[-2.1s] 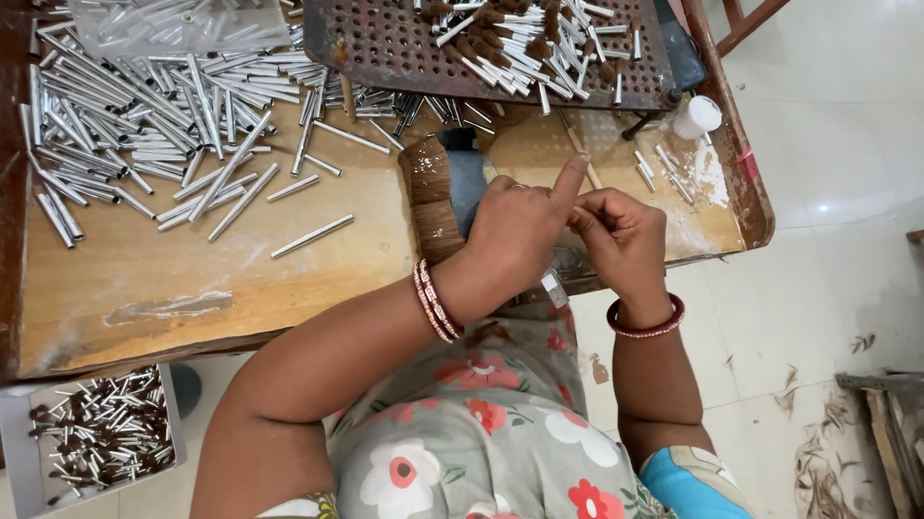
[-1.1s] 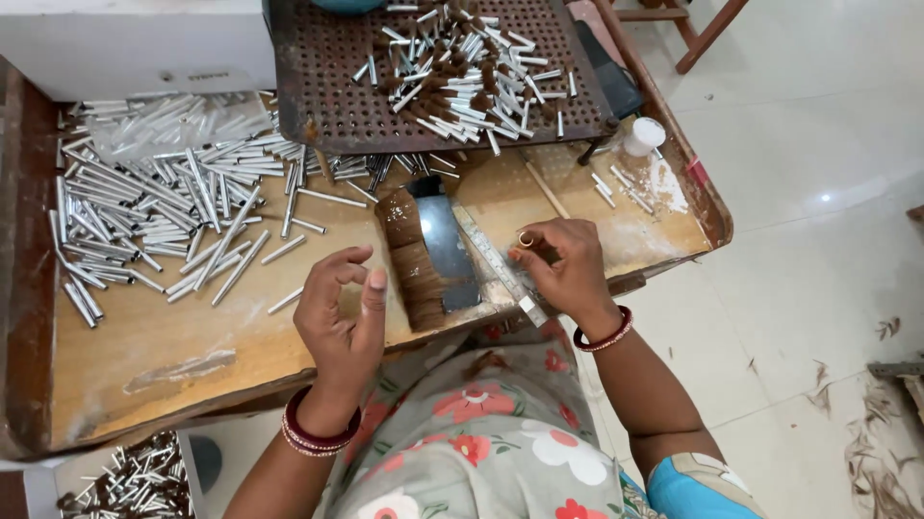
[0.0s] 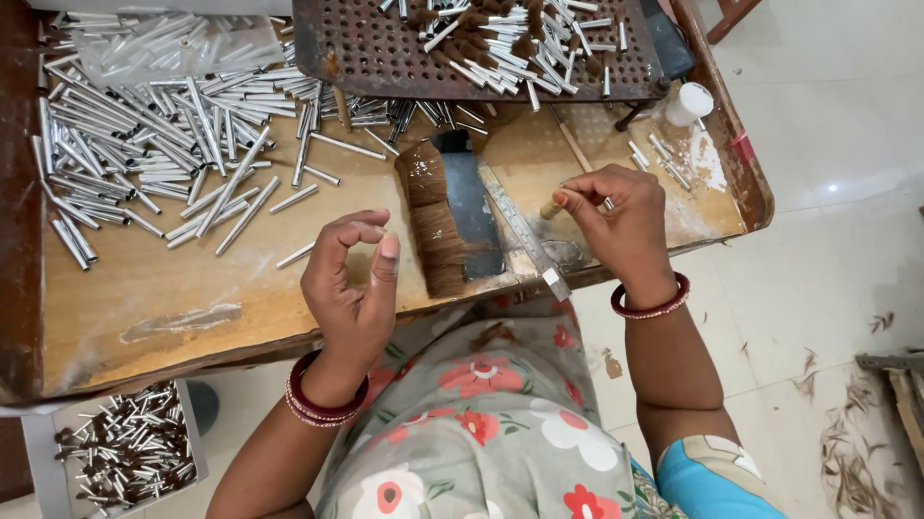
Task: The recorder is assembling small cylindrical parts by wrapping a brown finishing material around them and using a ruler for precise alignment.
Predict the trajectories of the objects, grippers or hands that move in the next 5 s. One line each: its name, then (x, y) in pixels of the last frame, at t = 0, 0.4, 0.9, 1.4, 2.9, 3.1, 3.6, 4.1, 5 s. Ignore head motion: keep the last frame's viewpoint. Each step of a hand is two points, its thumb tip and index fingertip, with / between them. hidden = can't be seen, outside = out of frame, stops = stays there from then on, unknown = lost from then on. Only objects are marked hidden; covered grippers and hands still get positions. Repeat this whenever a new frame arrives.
tuft of brown bristles: (564, 199) (576, 214) (555, 272) (535, 294) (529, 298) (528, 304) (536, 305) (528, 309) hidden
left hand: (391, 238)/(379, 237) (451, 256)/(435, 238) (540, 267)/(537, 279) (515, 279)/(512, 284) (487, 303)/(490, 286) (490, 309)/(493, 293) (488, 311)/(493, 297) (500, 322)/(495, 302) (489, 308)/(490, 294)
right hand: (558, 194)/(568, 189) (594, 206)/(591, 208) (582, 279)/(578, 264) (543, 274)/(552, 272) (540, 294)/(537, 286) (527, 298)/(539, 291) (550, 309)/(558, 285) (544, 389)/(545, 278) (512, 302)/(516, 285)

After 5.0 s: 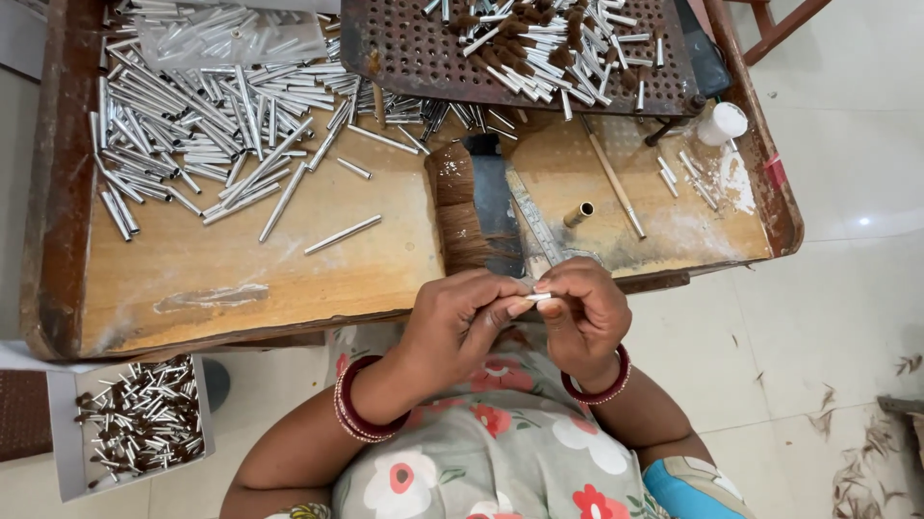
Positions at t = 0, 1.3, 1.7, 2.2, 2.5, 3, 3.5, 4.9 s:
tuft of brown bristles: hidden hidden hidden (445, 236) (492, 266) (523, 284) (507, 293) (524, 298)
silver metal ferrule: (537, 297) (463, 241) (459, 241) (466, 246) (508, 281) (539, 300) (524, 310) (533, 315)
wooden-handled poking tool: (615, 180) (600, 162) (542, 289) (561, 276) (664, 183) stops
left hand: (522, 305)/(524, 292) (476, 254)/(476, 250) (462, 249)/(465, 237) (471, 255)/(475, 245) (501, 280)/(513, 277) (495, 293)/(518, 269) (502, 286)/(511, 287) (529, 326)/(536, 312)
right hand: (544, 301)/(548, 287) (625, 183)/(638, 183) (575, 310)/(583, 304) (583, 285)/(592, 274) (561, 296)/(571, 265) (537, 314)/(549, 298) (526, 320)/(540, 308) (526, 327)/(538, 304)

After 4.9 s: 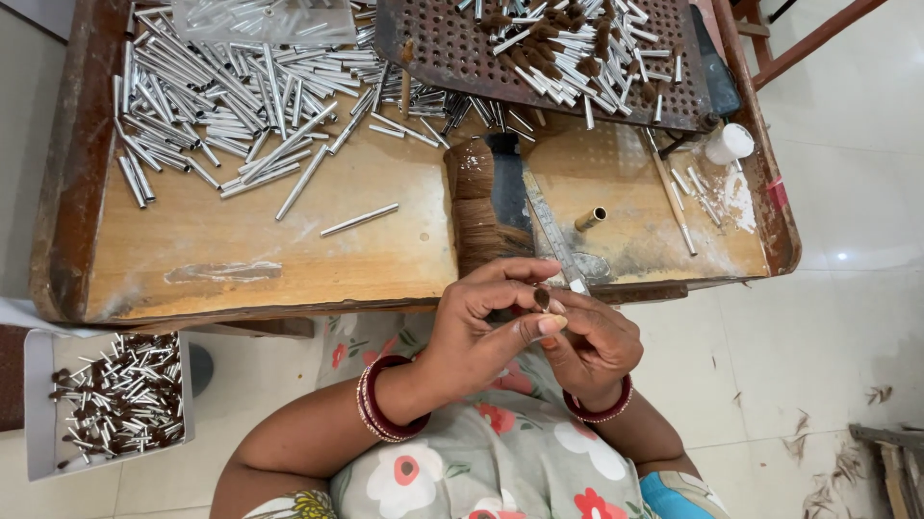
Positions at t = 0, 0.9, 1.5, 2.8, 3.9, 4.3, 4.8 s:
brass tube mould: (589, 219) (589, 219) (589, 219) (589, 219) (589, 219) (577, 216) (605, 190)
tuft of brown bristles: (541, 297) (525, 302) (535, 289) (591, 298) hidden hidden hidden
silver metal ferrule: (549, 314) (538, 318) (541, 306) (603, 317) hidden hidden hidden
left hand: (548, 324)/(554, 311) (523, 292)/(527, 290) (542, 311)/(541, 301) (552, 346)/(536, 330) (433, 218)/(424, 194) (464, 222)/(458, 205) (464, 227)/(460, 212)
right hand: (539, 326)/(552, 304) (534, 322)/(546, 311) (529, 331)/(542, 315) (610, 326)/(606, 309) (621, 143)/(641, 101) (592, 216)/(601, 197) (604, 208)/(616, 192)

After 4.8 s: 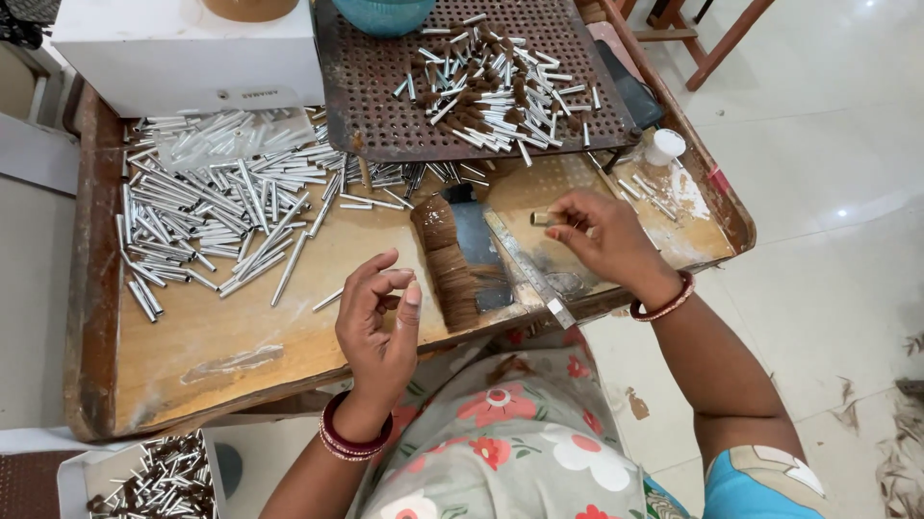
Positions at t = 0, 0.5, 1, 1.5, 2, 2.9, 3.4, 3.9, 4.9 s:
brass tube mould: (547, 219) (540, 230) (610, 225) (538, 262) (533, 261) (522, 257) stops
tuft of brown bristles: hidden hidden hidden hidden hidden hidden (459, 311) (442, 313) (492, 327)
left hand: (413, 288)/(406, 275) (411, 288)/(404, 275) (426, 310)/(405, 280) (447, 339)/(424, 264) (449, 335)/(444, 274) (406, 333)/(393, 252) (388, 321)/(349, 267) (438, 327)/(429, 307) (483, 329)/(479, 333)
right hand: (547, 237)/(555, 219) (542, 228)/(547, 211) (608, 236)/(626, 212) (525, 274)/(528, 254) (469, 301)/(468, 279) (509, 292)/(467, 237) (459, 312)/(461, 306) (453, 306)/(464, 309) (497, 338)/(501, 319)

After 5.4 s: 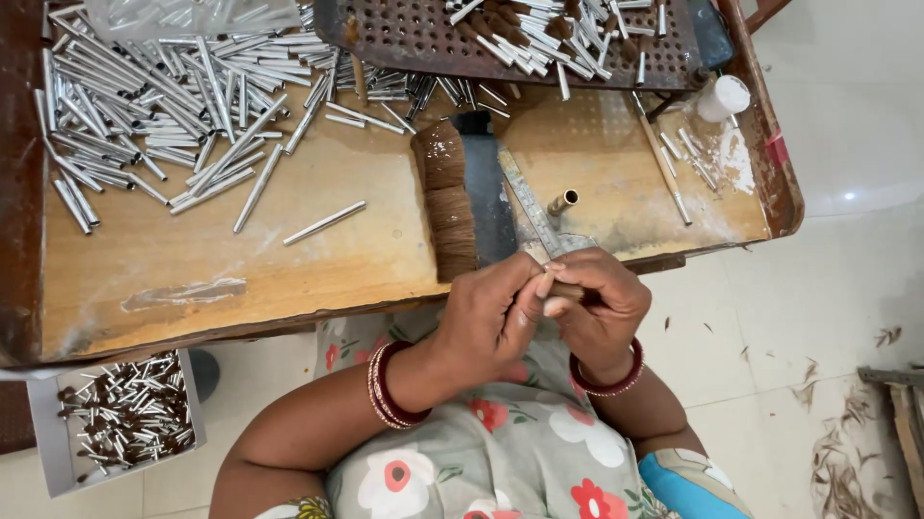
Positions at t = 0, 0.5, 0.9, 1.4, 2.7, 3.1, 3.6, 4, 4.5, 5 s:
brass tube mould: (562, 203) (562, 203) (562, 203) (562, 203) (584, 196) (580, 203) (570, 190) stops
tuft of brown bristles: (564, 290) (582, 205) (580, 213) (580, 201) (590, 191) (587, 197) (584, 241) (571, 266) (550, 263) (595, 238)
left hand: (549, 281)/(540, 291) (573, 227)/(578, 146) (545, 231)/(578, 149) (500, 227)/(475, 170) (426, 222)/(412, 217) (427, 228)/(412, 224) (530, 250)/(526, 220) (544, 261)/(539, 272) (509, 260)/(508, 252) (249, 126)/(253, 126)
right hand: (546, 307)/(555, 267) (598, 197)/(594, 195) (580, 212)/(583, 202) (549, 253)/(586, 171) (561, 207)/(584, 201) (585, 191)/(596, 184) (621, 237)/(610, 232) (594, 276)/(583, 256) (554, 265)/(560, 258) (605, 243)/(610, 235)

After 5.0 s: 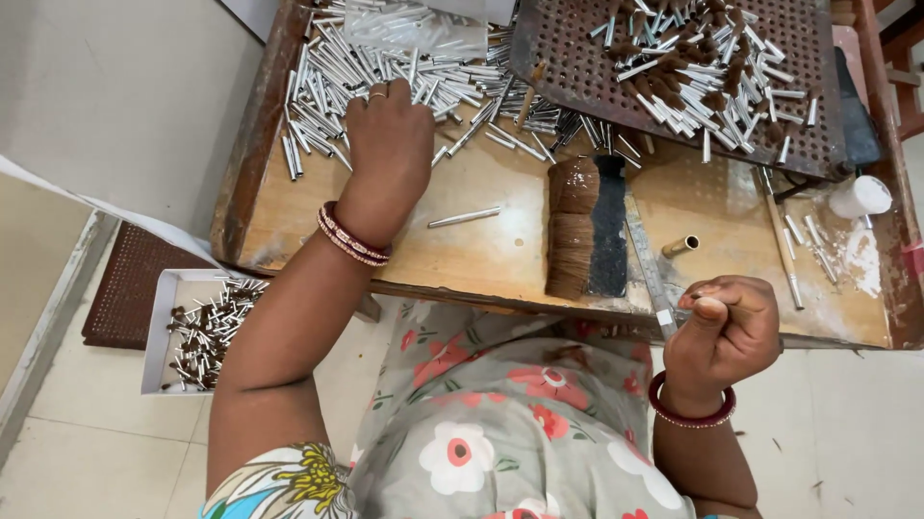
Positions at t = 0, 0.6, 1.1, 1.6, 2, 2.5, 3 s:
tuft of brown bristles: (696, 297) (693, 306) (669, 320) (653, 315) (641, 320) stops
silver metal ferrule: hidden (380, 33) (637, 313) (635, 307) (627, 312) stops
left hand: (410, 134)/(412, 134) (385, 34)/(384, 21) (617, 313)/(615, 310) (607, 308)/(623, 289) (600, 307)/(619, 296) (598, 313)/(612, 304) (612, 322)/(613, 304)
right hand: (709, 302)/(710, 299) (707, 309)/(707, 302) (689, 313)/(689, 302) (683, 318)/(665, 308) (661, 321)/(653, 312) (628, 330)/(646, 313) (641, 400)/(656, 299)

